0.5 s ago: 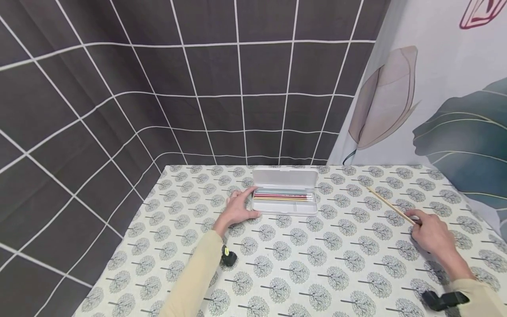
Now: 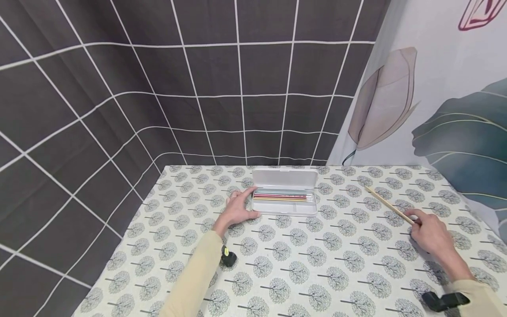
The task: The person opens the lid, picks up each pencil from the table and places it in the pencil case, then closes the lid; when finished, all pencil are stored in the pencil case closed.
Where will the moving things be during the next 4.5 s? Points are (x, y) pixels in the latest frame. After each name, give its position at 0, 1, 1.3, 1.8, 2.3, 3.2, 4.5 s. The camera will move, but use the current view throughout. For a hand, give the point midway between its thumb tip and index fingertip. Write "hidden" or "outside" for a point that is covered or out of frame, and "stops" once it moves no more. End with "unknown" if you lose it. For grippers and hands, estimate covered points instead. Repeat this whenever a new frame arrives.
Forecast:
yellow pencil: (392, 206) (380, 202) (375, 201) (363, 199) (348, 199) (325, 196) (301, 193)
right hand: (418, 219) (406, 216) (401, 215) (390, 211) (375, 209) (350, 204) (323, 198)

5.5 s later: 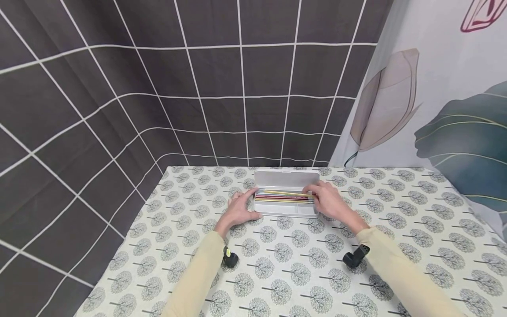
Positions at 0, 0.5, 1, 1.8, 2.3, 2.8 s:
right hand: (314, 197) (310, 196) (307, 197) (309, 194) (344, 183) unknown

